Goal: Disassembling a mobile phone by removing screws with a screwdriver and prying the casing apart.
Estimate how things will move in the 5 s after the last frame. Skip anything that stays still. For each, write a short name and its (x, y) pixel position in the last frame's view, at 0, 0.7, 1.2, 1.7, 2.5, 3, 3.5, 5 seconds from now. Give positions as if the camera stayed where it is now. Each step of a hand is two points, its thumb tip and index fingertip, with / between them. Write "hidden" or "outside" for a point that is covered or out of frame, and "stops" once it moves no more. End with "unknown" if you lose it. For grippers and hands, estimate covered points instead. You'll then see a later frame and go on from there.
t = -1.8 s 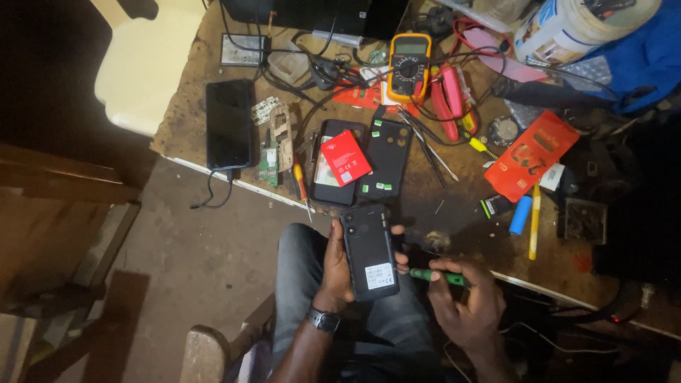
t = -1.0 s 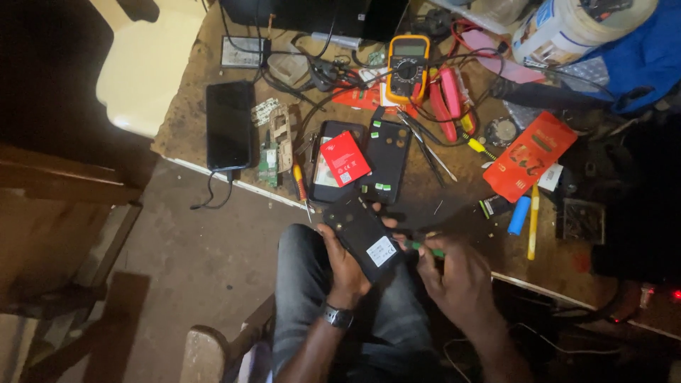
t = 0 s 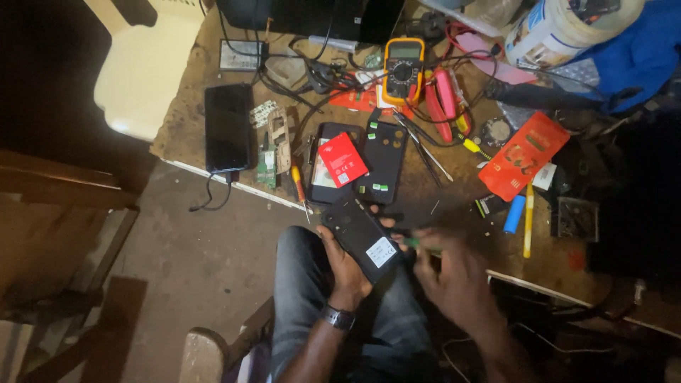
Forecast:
black smartphone with white label: (362, 237) (362, 239) (362, 238) (362, 237) (361, 223) (362, 232) stops
green-handled screwdriver: (419, 243) (419, 242) (419, 247) (424, 248) (404, 213) (441, 261) (439, 263) (432, 253)
left hand: (319, 228)/(364, 209) (318, 225)/(377, 211) (319, 226)/(377, 210) (319, 225)/(377, 210) (319, 202)/(363, 186) (316, 218)/(382, 199) (315, 220)/(380, 199) (316, 223)/(376, 201)
right hand: (425, 254)/(424, 245) (417, 250)/(431, 234) (421, 256)/(426, 244) (428, 259)/(433, 247) (412, 223)/(415, 224) (445, 264)/(461, 254) (445, 263)/(457, 255) (439, 253)/(452, 250)

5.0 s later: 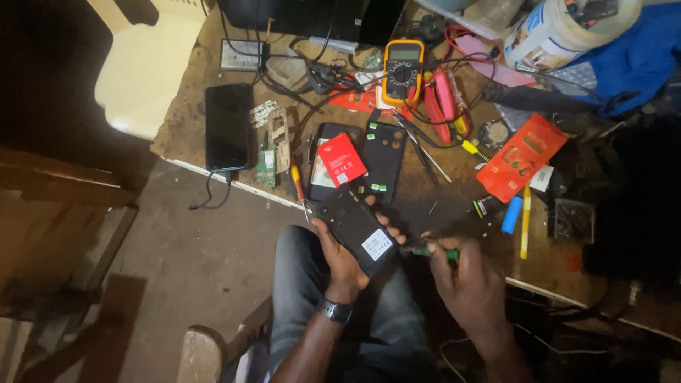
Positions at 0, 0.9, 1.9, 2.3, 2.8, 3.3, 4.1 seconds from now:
green-handled screwdriver: (429, 251) (426, 254) (441, 232) (402, 204) (446, 253) (423, 266) (408, 264)
left hand: (313, 222)/(373, 200) (310, 222)/(370, 201) (312, 220)/(371, 198) (322, 199)/(351, 204) (323, 211)/(374, 190) (320, 213)/(374, 191) (323, 215)/(372, 196)
right hand: (435, 251)/(448, 249) (437, 269)/(434, 259) (445, 241)/(455, 236) (408, 217)/(407, 216) (442, 256)/(461, 248) (423, 268)/(437, 261) (407, 272)/(403, 255)

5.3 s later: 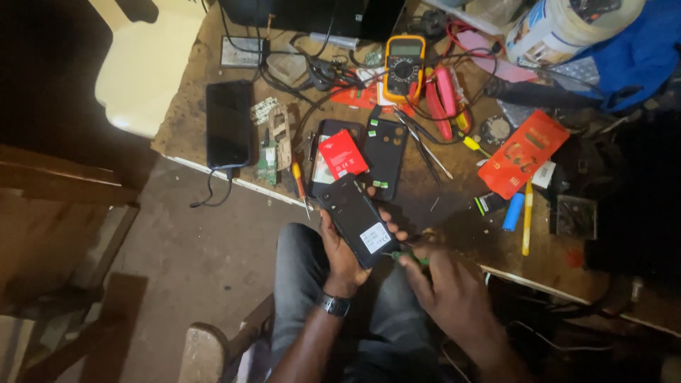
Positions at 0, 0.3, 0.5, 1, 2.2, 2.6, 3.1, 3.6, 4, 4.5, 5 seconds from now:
green-handled screwdriver: (409, 257) (409, 260) (411, 260) (400, 202) (409, 274) (404, 277) (409, 276) (403, 275) (399, 277) (409, 273) (401, 208)
left hand: (321, 212)/(373, 192) (324, 211)/(374, 192) (322, 209)/(374, 191) (331, 196)/(367, 186) (331, 208)/(384, 196) (333, 208)/(383, 196) (333, 210)/(383, 196) (332, 209)/(383, 198) (332, 210)/(383, 200) (331, 211)/(382, 197) (330, 198)/(372, 187)
right hand: (404, 264)/(417, 255) (411, 265)/(416, 265) (421, 273)/(421, 267) (407, 214)/(406, 212) (410, 281)/(411, 265) (404, 292)/(392, 276) (406, 279)/(417, 275) (394, 288)/(406, 272) (403, 283)/(403, 279) (417, 285)/(417, 279) (409, 223)/(409, 221)

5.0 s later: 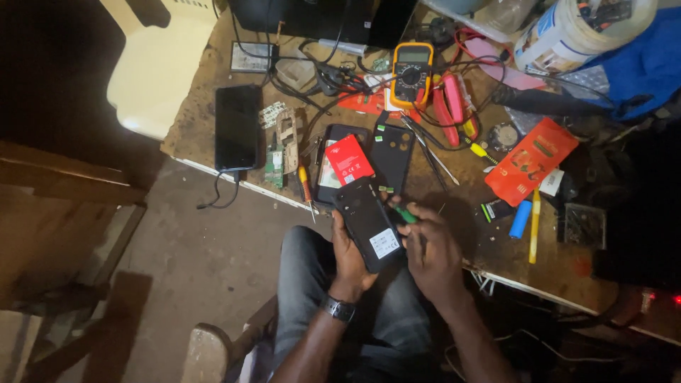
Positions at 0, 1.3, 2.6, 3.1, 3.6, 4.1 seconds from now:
green-handled screwdriver: (405, 214) (402, 271) (395, 270) (393, 268) (397, 269) (420, 211)
left hand: (334, 203)/(376, 192) (336, 211)/(391, 200) (336, 214)/(391, 202) (335, 214)/(390, 201) (335, 211)/(388, 199) (332, 208)/(391, 206)
right hand: (413, 228)/(413, 227) (405, 272)/(414, 268) (403, 281)/(399, 275) (396, 276)/(400, 271) (411, 286)/(405, 278) (423, 223)/(429, 227)

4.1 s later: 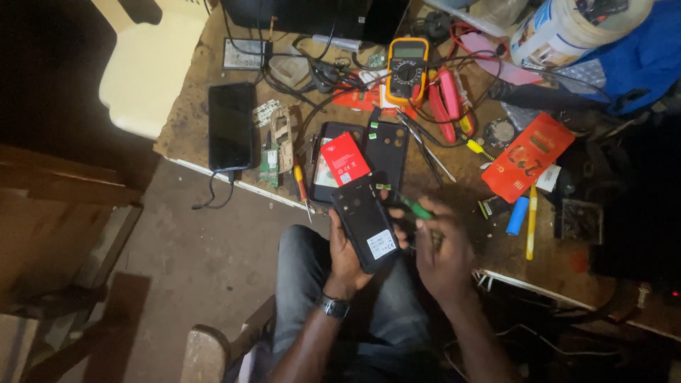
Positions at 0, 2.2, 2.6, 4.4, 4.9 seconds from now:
black smartphone with white label: (367, 226) (525, 367) (536, 382) (514, 364) (498, 355)
green-handled screwdriver: (418, 210) (438, 197) stops
left hand: (330, 207)/(389, 204) (502, 328)/(554, 355) (519, 342)/(567, 372) (492, 324)/(546, 350) (470, 312)/(533, 337)
right hand: (421, 221)/(427, 225) (631, 369)/(660, 357) outside outside outside

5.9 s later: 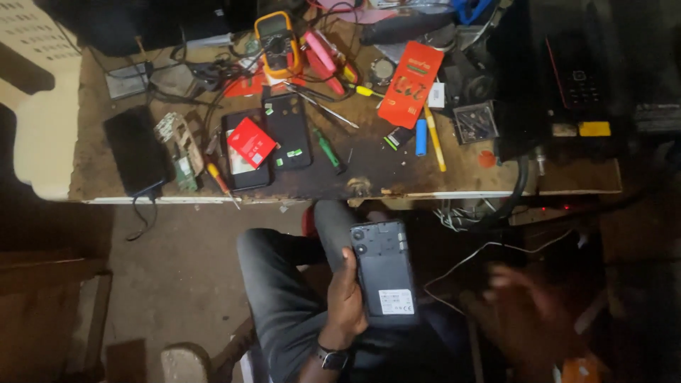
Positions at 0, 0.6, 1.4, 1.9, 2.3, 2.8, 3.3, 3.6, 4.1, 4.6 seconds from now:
black smartphone with white label: (385, 273) (344, 324) (341, 326) (335, 314) (323, 304) (314, 303) (312, 305) (312, 303) (316, 304) (316, 297)
left hand: (352, 254)/(376, 257) (339, 322)/(357, 291) (352, 333)/(351, 307) (349, 324)/(338, 303) (340, 310)/(326, 294) (326, 314)/(320, 294) (324, 320)/(320, 297) (323, 313)/(320, 294) (325, 313)/(323, 291) (320, 304)/(321, 291)
right hand: (506, 272)/(512, 289) (368, 308)/(365, 290) (370, 318)/(364, 314) (373, 313)/(363, 302) (358, 298)/(345, 290) (361, 308)/(349, 298) (351, 310)/(343, 303) (353, 306)/(338, 302) (354, 306)/(340, 301) (359, 300)/(344, 294)

